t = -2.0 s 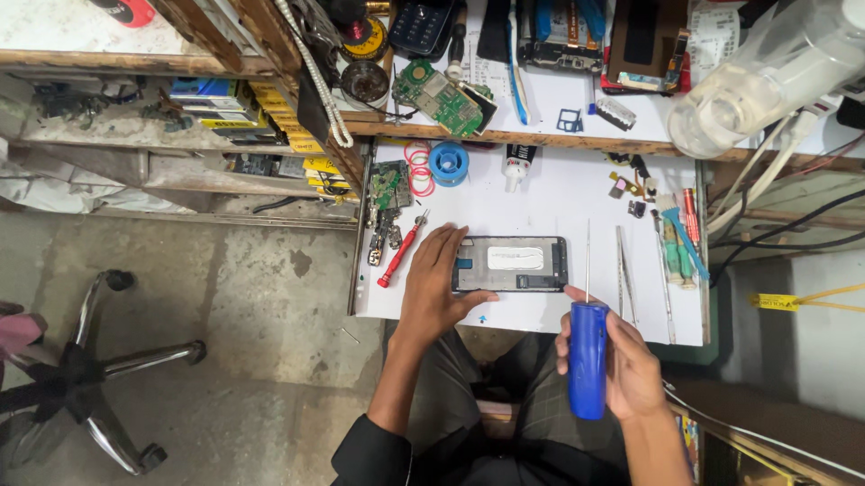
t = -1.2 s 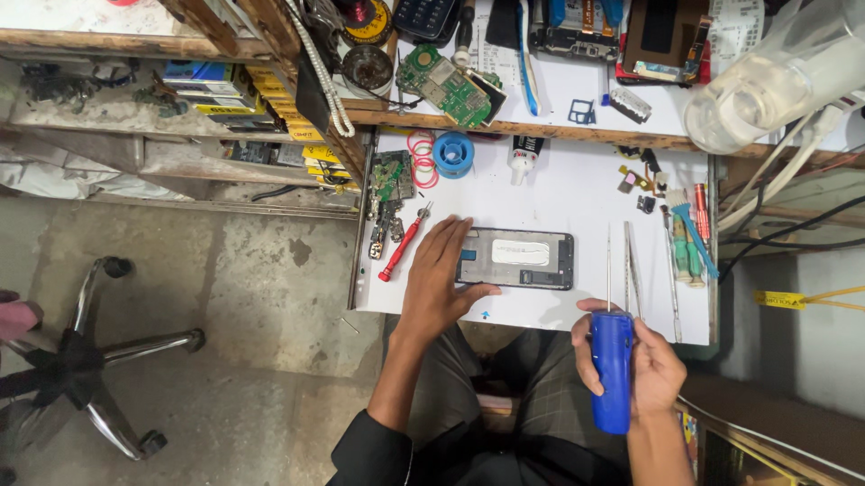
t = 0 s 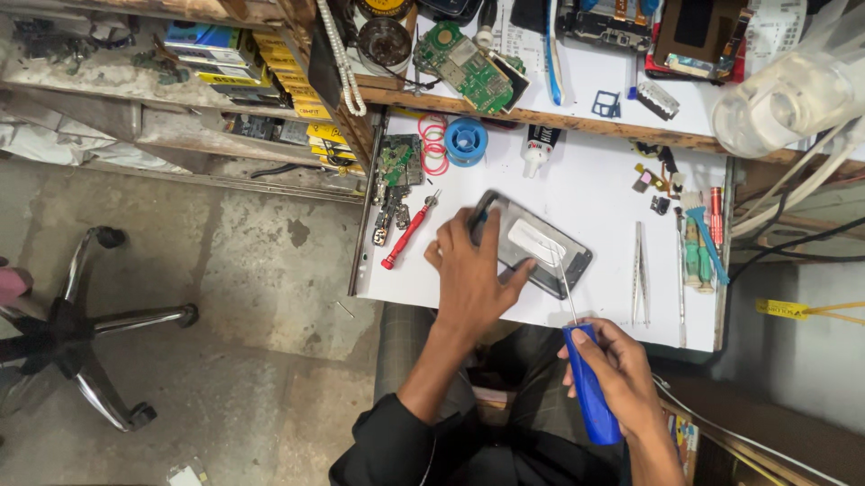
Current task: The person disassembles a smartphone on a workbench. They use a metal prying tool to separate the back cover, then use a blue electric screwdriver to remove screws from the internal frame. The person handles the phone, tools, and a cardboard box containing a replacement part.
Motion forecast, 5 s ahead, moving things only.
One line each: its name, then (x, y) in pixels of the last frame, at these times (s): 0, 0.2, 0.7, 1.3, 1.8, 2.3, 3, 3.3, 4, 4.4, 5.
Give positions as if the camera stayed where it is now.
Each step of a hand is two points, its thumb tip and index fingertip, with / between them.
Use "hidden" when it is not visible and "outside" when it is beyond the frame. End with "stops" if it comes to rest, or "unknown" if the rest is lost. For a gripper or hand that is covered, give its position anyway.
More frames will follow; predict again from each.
opened smartphone frame: (530, 243) (537, 259) (534, 261) (526, 260) stops
blue electric screwdriver: (591, 381) (587, 379) (590, 380) (596, 405) (591, 414) (590, 414) (585, 412) (579, 408) (569, 403) stops
left hand: (534, 266)/(496, 211) (533, 281)/(477, 224) (515, 303)/(498, 227) (580, 294)/(569, 226) (588, 295)/(560, 225) (587, 294)/(559, 224) (587, 290)/(559, 224) (587, 288)/(557, 223) stops
right hand: (578, 336)/(568, 329) (569, 333)/(563, 330) (570, 332)/(582, 327) (585, 354)/(588, 345) (581, 362)/(582, 353) (578, 360)/(580, 350) (577, 356)/(575, 347) (575, 352)/(570, 345) (571, 346)/(564, 342) stops

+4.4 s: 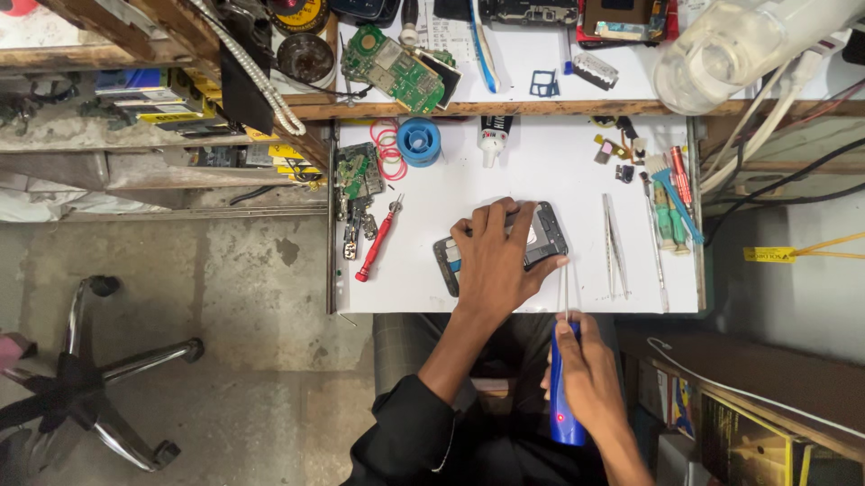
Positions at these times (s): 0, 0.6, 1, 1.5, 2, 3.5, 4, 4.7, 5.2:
blue electric screwdriver: (566, 381) (571, 381) (572, 376) (568, 384) (567, 372) (560, 355) (560, 356) (556, 341) (559, 338)
left hand: (566, 262)/(530, 206) (564, 263)/(529, 208) (562, 262)/(528, 209) (563, 262)/(528, 208) (560, 260)/(526, 209) (549, 264)/(527, 209) (549, 265)/(525, 209) (545, 267)/(528, 210) (528, 266)/(527, 210)
right hand: (561, 322)/(555, 318) (564, 324)/(557, 319) (565, 316)/(557, 314) (564, 326)/(554, 330) (565, 312)/(551, 315) (560, 296)/(547, 299) (558, 298)/(545, 302) (554, 283)/(540, 292) (551, 279)/(539, 290)

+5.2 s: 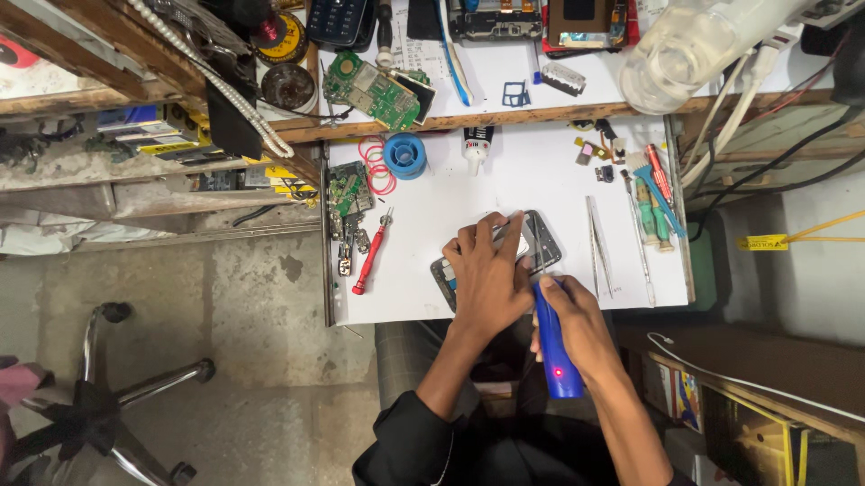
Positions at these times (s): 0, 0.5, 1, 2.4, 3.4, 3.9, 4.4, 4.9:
opened smartphone frame: (496, 261) (494, 261) (494, 260) (524, 257) stops
blue electric screwdriver: (557, 337) (553, 351) (550, 351) (546, 329) (510, 356) (550, 343) (555, 321) (559, 325)
left hand: (522, 269)/(517, 214) (522, 263)/(516, 212) (523, 264)/(516, 213) (493, 237)/(465, 233) (453, 219)/(467, 216) (493, 254)/(468, 220) (513, 262)/(480, 222) (514, 262)/(481, 222)
right hand: (546, 280)/(536, 291) (548, 293)/(538, 300) (544, 292)/(536, 293) (546, 288)/(526, 275) (503, 301)/(482, 310) (543, 292)/(529, 295) (539, 264)/(525, 288) (539, 266)/(532, 295)

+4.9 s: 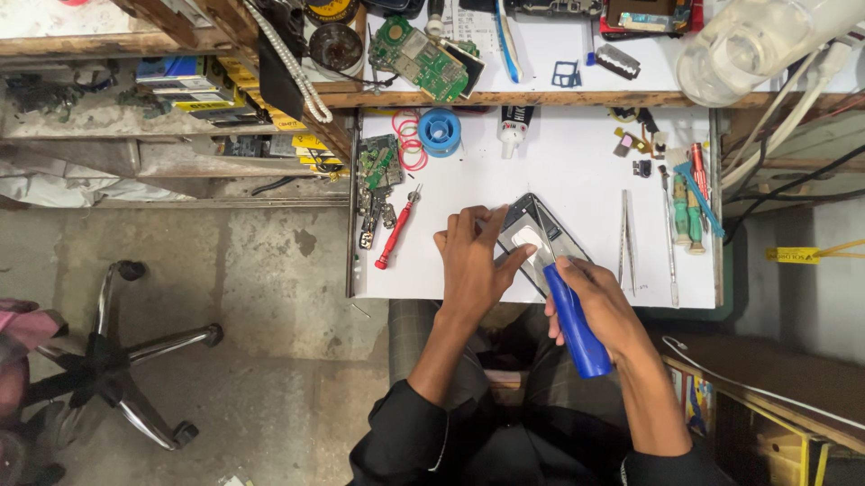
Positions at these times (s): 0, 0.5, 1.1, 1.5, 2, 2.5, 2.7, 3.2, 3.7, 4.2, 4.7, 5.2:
opened smartphone frame: (550, 252) (549, 254) (546, 256) (546, 255) (543, 256) (541, 256) (529, 266) (503, 241) stops
blue electric screwdriver: (576, 319) (584, 316) (578, 315) (580, 316) (580, 321) (592, 317) (598, 317) (604, 354) (596, 363) (594, 364) (587, 361) (589, 368)
left hand: (536, 251)/(506, 209) (534, 250)/(506, 208) (534, 249)/(504, 207) (532, 249)/(504, 208) (532, 250)/(503, 208) (531, 247)/(500, 208) (518, 239)/(511, 190) (547, 258)/(525, 194) (565, 258)/(527, 197) (566, 256)/(527, 196) (565, 255)/(528, 196) (571, 259)/(528, 193)
right hand: (561, 257)/(550, 287) (563, 257)/(560, 289) (563, 256)/(554, 286) (557, 260)/(553, 286) (552, 266)/(543, 288) (576, 262)/(564, 280) (584, 264)/(572, 274) (594, 297)/(579, 312) (589, 304)/(572, 322) (588, 306)/(571, 319) (590, 298)/(567, 325) (590, 308)/(563, 321)

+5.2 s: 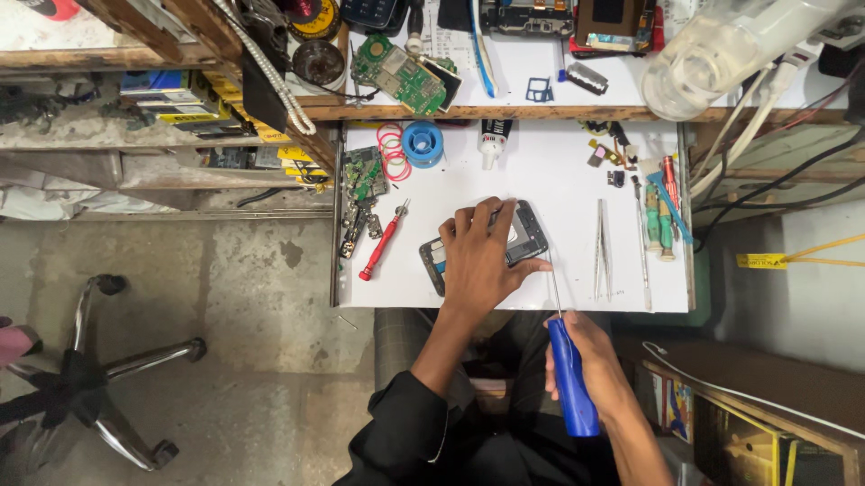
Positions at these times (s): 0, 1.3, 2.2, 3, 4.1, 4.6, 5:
blue electric screwdriver: (572, 374) (568, 358) (573, 369) (567, 338) (566, 327) stops
right hand: (572, 315)/(547, 328) (571, 295)/(545, 320) (579, 306)/(547, 326) (571, 273)/(539, 298) (573, 263)/(536, 287) stops

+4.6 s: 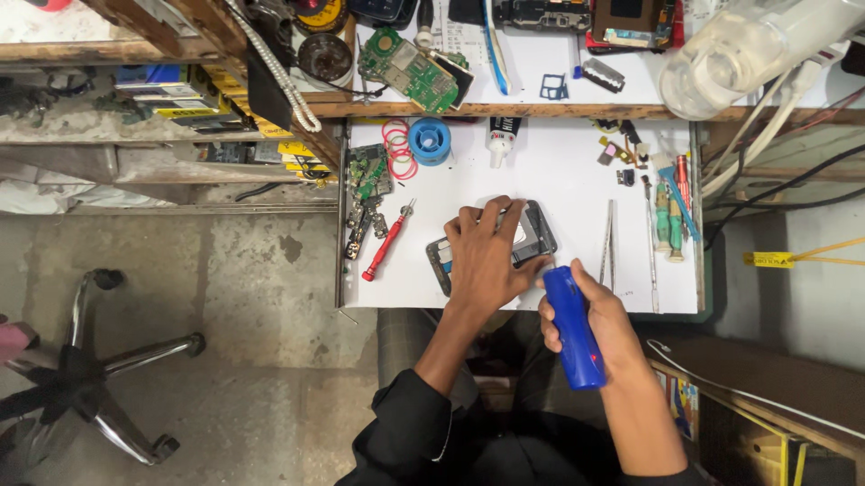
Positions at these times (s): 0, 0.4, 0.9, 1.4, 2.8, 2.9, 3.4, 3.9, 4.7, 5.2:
blue electric screwdriver: (573, 325) (577, 329) (577, 328) (573, 330) (590, 345) (588, 345) (573, 337) (581, 341) (600, 342) (599, 337)
left hand: (546, 264)/(521, 204) (547, 262)/(520, 204) (547, 262)/(519, 203) (545, 263)/(518, 203) (536, 235)/(526, 203) (540, 229)/(525, 215) (548, 227)/(558, 227) (550, 198)/(558, 197) (512, 211)/(512, 198) (551, 262)/(518, 203)
right hand: (580, 262)/(542, 285) (583, 265)/(543, 288) (584, 264)/(546, 287) (579, 265)/(543, 289) (565, 297)/(560, 287) (568, 298)/(564, 283) (557, 291)/(552, 278) (570, 286)/(558, 282) (570, 294)/(573, 300) (566, 290)/(576, 302)

